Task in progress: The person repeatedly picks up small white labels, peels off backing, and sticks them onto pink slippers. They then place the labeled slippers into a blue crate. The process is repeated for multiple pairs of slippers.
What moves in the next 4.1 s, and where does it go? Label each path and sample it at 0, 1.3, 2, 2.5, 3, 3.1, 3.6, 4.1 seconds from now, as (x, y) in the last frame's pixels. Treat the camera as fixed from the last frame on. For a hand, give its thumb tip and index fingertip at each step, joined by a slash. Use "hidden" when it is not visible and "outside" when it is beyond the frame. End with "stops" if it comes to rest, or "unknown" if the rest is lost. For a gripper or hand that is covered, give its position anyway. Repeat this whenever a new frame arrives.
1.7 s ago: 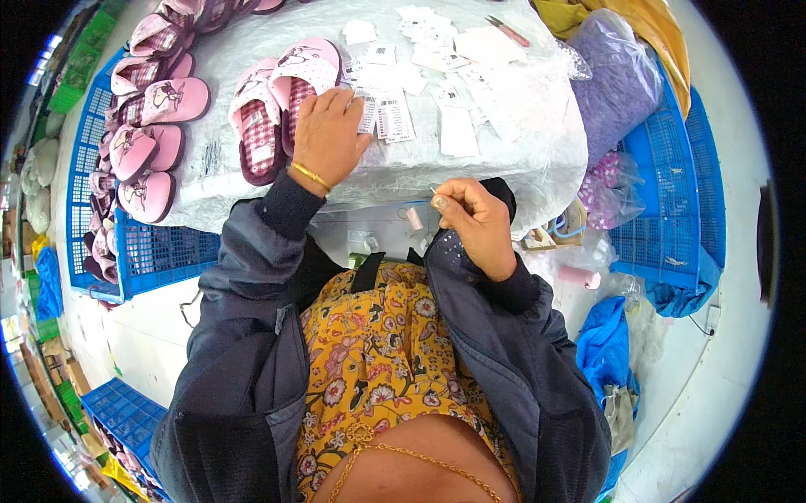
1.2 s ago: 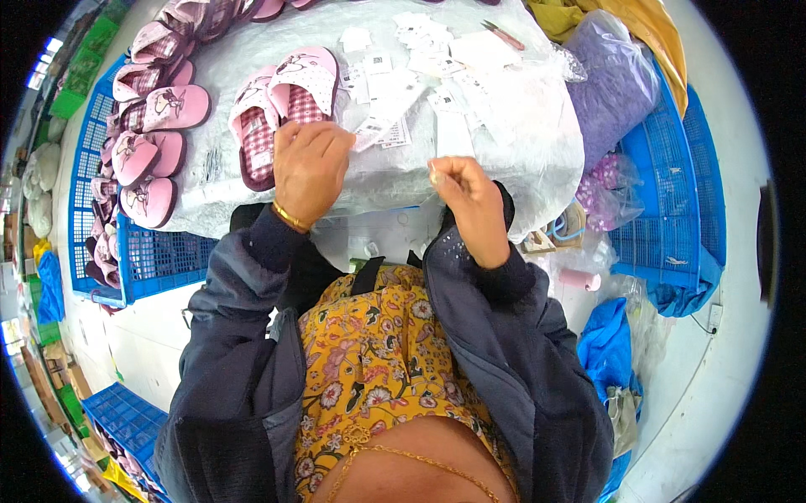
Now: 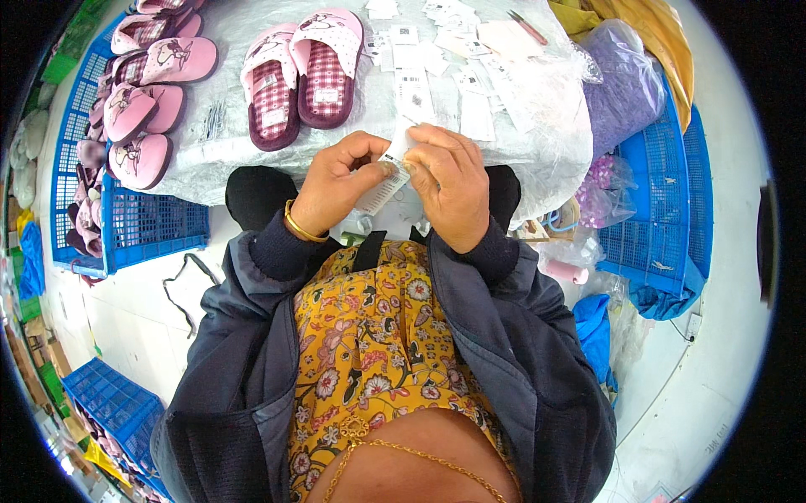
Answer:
long white barcode label: (390, 175) (394, 161) (400, 176) (410, 192) (442, 174) (447, 174) (457, 169) (460, 161)
white printed label: (476, 116) (476, 116) (476, 116) (476, 116) (476, 116) (472, 119) (462, 107) (467, 136)
left hand: (387, 169)/(393, 156) (396, 149)/(391, 149) (396, 164)/(396, 169) (408, 169)/(406, 171) (463, 106)/(442, 92) (469, 105)/(442, 93) (454, 82)/(438, 80) (455, 124)/(449, 115)
right hand: (411, 163)/(419, 152) (418, 163)/(427, 139) (411, 177)/(413, 170) (427, 187)/(433, 177) (460, 170)/(462, 158) (467, 169)/(469, 159) (478, 167)/(479, 161) (474, 141)/(484, 120)

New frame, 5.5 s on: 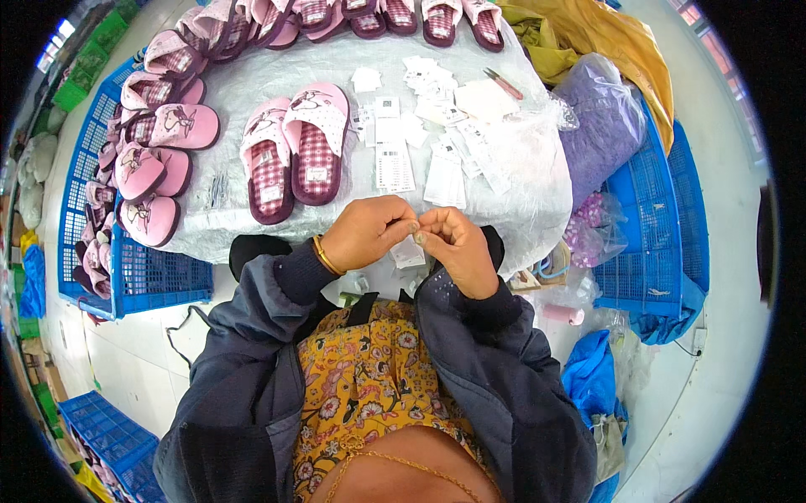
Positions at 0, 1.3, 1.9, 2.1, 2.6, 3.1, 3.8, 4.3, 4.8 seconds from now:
long white barcode label: (407, 254) (430, 244) (410, 227) (403, 226) (403, 226) (400, 228) (404, 227) (400, 237) (402, 243)
white printed label: (408, 249) (437, 241) (416, 231) (408, 230) (406, 229) (403, 231) hidden hidden hidden
small white QR label: hidden (385, 84) (395, 141) (408, 158) (385, 147) (384, 125) hidden hidden hidden
long white barcode label: (393, 161) (393, 161) (393, 161) (393, 161) (393, 161) (393, 161) (397, 177) (398, 176) (404, 201)
left hand: (411, 226)/(407, 224) (379, 85)/(375, 82) (392, 142)/(393, 137) (402, 162)/(402, 152) (397, 154)/(387, 143) (377, 128)/(376, 121) (393, 212)/(399, 189) (388, 188)/(388, 179) (396, 201)/(398, 192)
right hand: (419, 236)/(421, 226) (440, 224)/(441, 217) (431, 185)/(437, 169) (424, 178)/(432, 158) (422, 175)/(430, 158) (418, 176)/(426, 158) (429, 168)/(437, 149) (409, 204)/(414, 179) (409, 208)/(411, 192)

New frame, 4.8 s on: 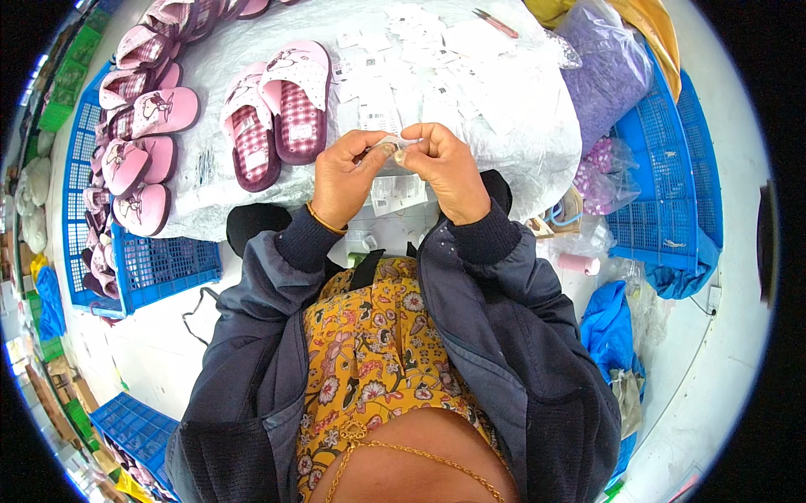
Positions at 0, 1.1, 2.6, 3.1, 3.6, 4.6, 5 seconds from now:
pair of pink slippers with plaid insoles: (276, 112) (276, 112) (300, 136) (298, 136) (292, 130) stops
long white barcode label: (399, 194) (350, 210) (316, 179) (317, 169) (296, 160) (291, 147) (301, 161)
white printed label: hidden hidden (372, 172) (370, 163) (339, 126) hidden hidden
long white barcode label: (392, 146) (328, 207) (336, 205) (337, 195) (321, 176) (293, 132) hidden
pale pink paper tag: hidden hidden hidden hidden hidden (324, 173) (350, 188)
left hand: (388, 150)/(389, 141) (341, 172)/(338, 163) (294, 113)/(302, 108) (297, 110)/(304, 106) (293, 97)/(294, 92) (284, 142)/(289, 134) (281, 146)/(289, 134)
right hand: (402, 155)/(404, 139) (360, 184)/(360, 178) (317, 127)/(324, 110) (314, 122)/(325, 108) (311, 109)/(314, 101) (345, 44)/(337, 46) (305, 148)/(305, 141)

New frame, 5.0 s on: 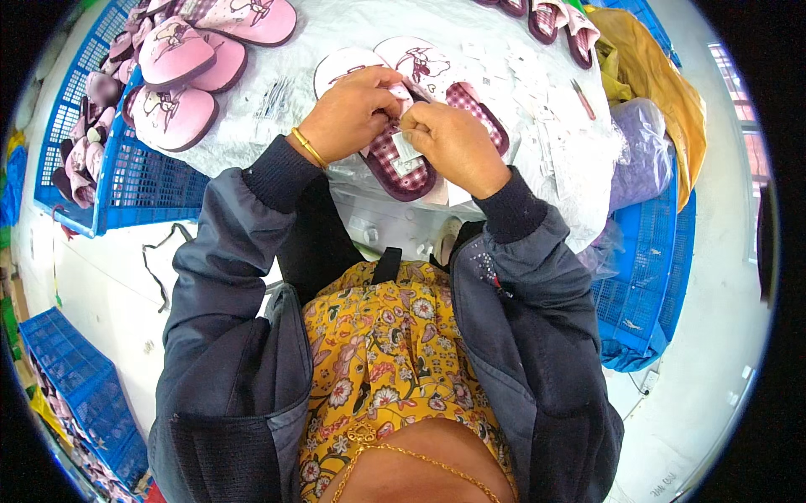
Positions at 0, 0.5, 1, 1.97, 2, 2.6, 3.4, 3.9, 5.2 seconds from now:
pair of pink slippers with plaid insoles: (405, 106) (404, 105) (405, 106) (408, 106) (410, 106) (416, 107) (398, 86) stops
long white barcode label: (405, 148) (405, 148) (405, 148) (405, 148) (405, 148) (431, 150) (440, 139) (439, 141) (427, 157)
pale pink paper tag: (437, 192) (437, 192) (437, 192) (437, 192) (437, 192) (451, 183) (469, 173) (475, 177) (460, 171)
left hand: (379, 118)/(395, 110) (388, 117)/(396, 111) (388, 118)/(404, 107) (395, 116)/(404, 109) (395, 116)/(403, 108) (396, 100)/(400, 93) (408, 71)/(412, 73) (430, 103)/(440, 99) (444, 136)/(448, 129)
right hand: (412, 135)/(413, 127) (415, 134)/(421, 117) (416, 129)/(422, 113) (414, 122)/(424, 105) (415, 123)/(425, 105) (429, 191)/(436, 145) (506, 151)/(509, 132) (484, 153)/(487, 141) (465, 142)/(473, 137)

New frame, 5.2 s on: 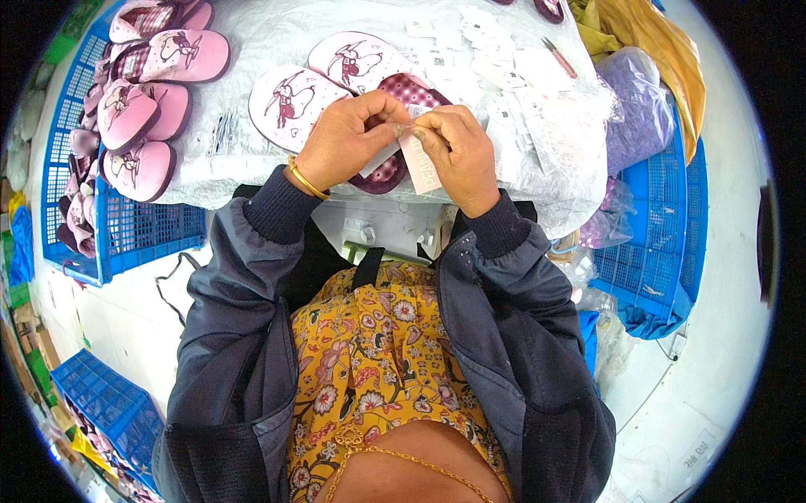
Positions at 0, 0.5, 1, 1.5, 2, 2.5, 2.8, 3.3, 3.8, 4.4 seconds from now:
pair of pink slippers with plaid insoles: (335, 91) (335, 91) (335, 91) (335, 91) (335, 91) (328, 96) (338, 108) hidden hidden hidden
pair of pink slippers with cartoon print: (140, 113) (140, 113) (140, 113) (140, 113) (140, 113) (140, 113) (140, 113) (140, 113) (155, 114) (165, 96)
left hand: (394, 132)/(398, 123) (393, 132)/(399, 122) (395, 134)/(400, 125) (394, 137)/(400, 129) (318, 108)/(318, 99) (270, 107)/(267, 104) (254, 109)/(247, 100) (271, 110)/(258, 100) (135, 78)/(125, 79) (146, 64)/(160, 56)
right hand: (418, 133)/(425, 126) (420, 132)/(425, 125) (415, 137)/(421, 129) (415, 142)/(417, 135) (410, 138)/(423, 107) (340, 111)/(334, 79) (384, 88)/(362, 70) unknown

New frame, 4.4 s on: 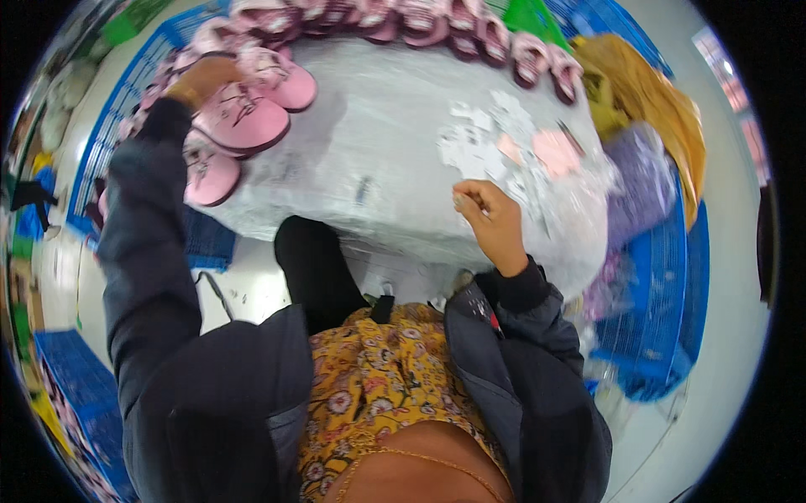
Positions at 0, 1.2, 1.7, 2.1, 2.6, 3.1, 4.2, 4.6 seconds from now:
pair of pink slippers with cartoon print: (239, 117) (395, 137) stops
pale pink paper tag: hidden (520, 140) (532, 137) (462, 193) (511, 177) (578, 230) (573, 232) (541, 285)
left hand: (231, 82)/(244, 79) (391, 150)/(389, 148) (429, 148)/(432, 146) (461, 168)/(475, 177) (522, 152)/(523, 156) (597, 214)/(595, 218) (589, 217)/(588, 223) (552, 278)/(551, 280)
right hand: (458, 197)/(458, 190) (500, 154)/(501, 154) (521, 135)/(526, 131) (492, 209)/(489, 201) (551, 263)/(558, 259) (552, 280)/(566, 278) (532, 337)/(542, 334) (567, 284)/(580, 278)

